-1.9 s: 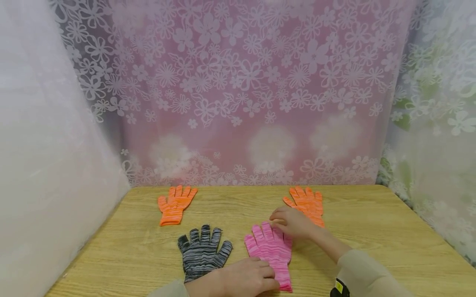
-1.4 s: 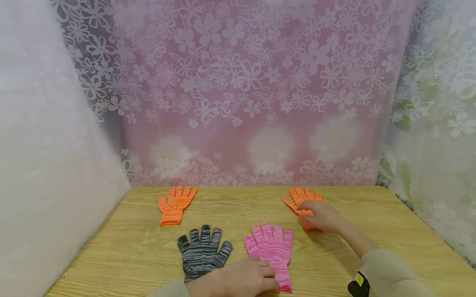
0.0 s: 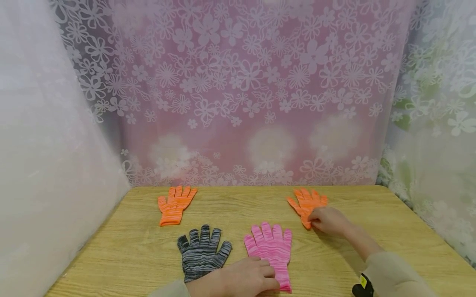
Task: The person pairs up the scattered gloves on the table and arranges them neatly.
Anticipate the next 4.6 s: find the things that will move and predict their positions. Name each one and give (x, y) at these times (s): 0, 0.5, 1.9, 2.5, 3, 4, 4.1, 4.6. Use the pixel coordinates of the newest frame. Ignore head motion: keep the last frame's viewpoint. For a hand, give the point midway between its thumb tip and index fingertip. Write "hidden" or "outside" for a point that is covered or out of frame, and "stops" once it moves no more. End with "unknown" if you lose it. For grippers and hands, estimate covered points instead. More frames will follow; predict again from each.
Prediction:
orange knit glove: (309, 206) (315, 205) (323, 215) (324, 221) (324, 225) (335, 222) stops
orange knit glove: (176, 205) (176, 205) (176, 205) (176, 205) (178, 201) (180, 193) (180, 192) (200, 177)
left hand: (281, 293) (281, 293) (234, 240) (197, 214) (181, 214) (176, 198) (177, 192) (198, 174)
right hand: (314, 222) (324, 210) (337, 209) (341, 216) (341, 220) (354, 216) (355, 216) (353, 212)

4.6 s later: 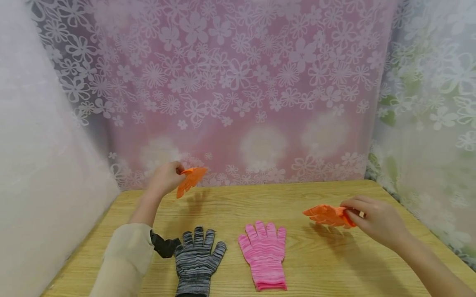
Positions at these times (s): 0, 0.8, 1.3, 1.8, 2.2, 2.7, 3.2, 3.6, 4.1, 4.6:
orange knit glove: (329, 216) (325, 226) (323, 236) (327, 240) (327, 242) (330, 246) (331, 246) (333, 248) (340, 275) (342, 281)
orange knit glove: (191, 179) (230, 174) (256, 188) (272, 187) (281, 190) (290, 191) (312, 198) (332, 219) (326, 225) (330, 233)
left hand: (190, 175) (229, 171) (251, 183) (267, 185) (275, 188) (285, 189) (306, 196) (329, 216) (346, 249) (350, 261)
right hand: (344, 208) (339, 225) (334, 251) (336, 263) (339, 272) (348, 279) (349, 281) (350, 282) (354, 281) (355, 280)

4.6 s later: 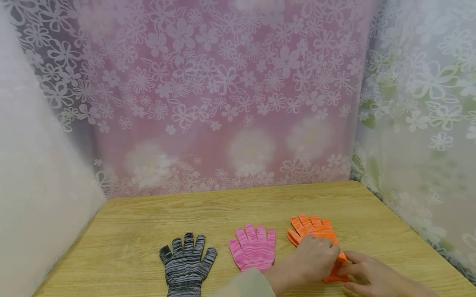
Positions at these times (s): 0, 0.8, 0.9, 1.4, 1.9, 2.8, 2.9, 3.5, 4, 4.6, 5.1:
orange knit glove: (316, 232) (317, 239) stops
left hand: (337, 259) (338, 280) (337, 281) (335, 280) (336, 281) (338, 287) stops
right hand: (341, 277) (343, 272) (341, 273) (342, 275) (340, 274) (340, 265) (340, 258) (333, 224) (329, 224) (325, 220) (325, 223)

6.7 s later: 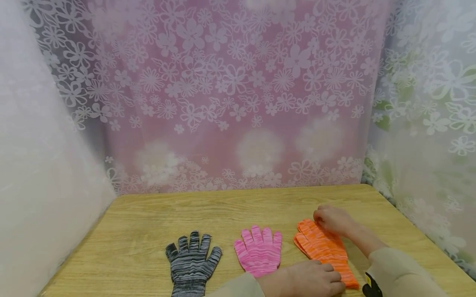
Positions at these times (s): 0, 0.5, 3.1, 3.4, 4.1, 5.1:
left hand: (344, 296) (344, 296) (219, 241) unknown
right hand: (321, 221) (325, 224) (310, 224) (312, 223) (341, 255) (341, 264)

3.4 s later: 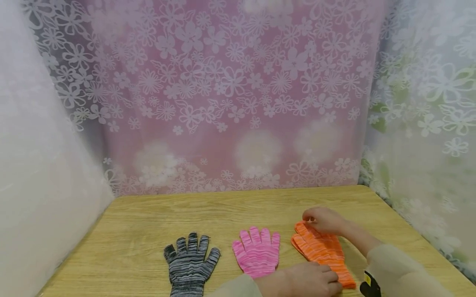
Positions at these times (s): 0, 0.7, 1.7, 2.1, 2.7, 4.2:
right hand: (310, 223) (338, 255) (338, 264) stops

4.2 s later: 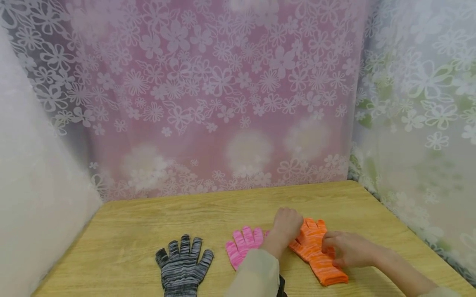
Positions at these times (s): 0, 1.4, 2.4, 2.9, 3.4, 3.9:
left hand: (301, 226) (298, 228) (330, 282) (330, 290) stops

